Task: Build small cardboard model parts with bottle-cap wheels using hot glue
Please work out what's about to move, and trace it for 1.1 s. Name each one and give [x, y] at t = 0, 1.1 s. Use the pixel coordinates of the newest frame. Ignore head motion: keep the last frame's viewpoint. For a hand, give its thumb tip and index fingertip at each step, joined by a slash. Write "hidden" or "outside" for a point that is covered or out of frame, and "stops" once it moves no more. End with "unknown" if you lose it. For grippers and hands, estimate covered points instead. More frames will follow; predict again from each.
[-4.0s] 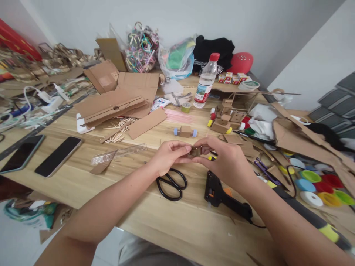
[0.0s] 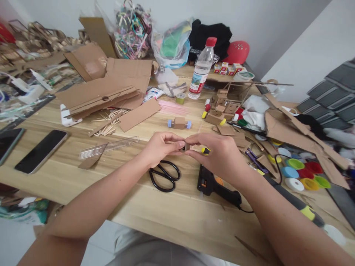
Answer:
right hand: [187, 148]/[184, 148] [189, 146]/[188, 142]

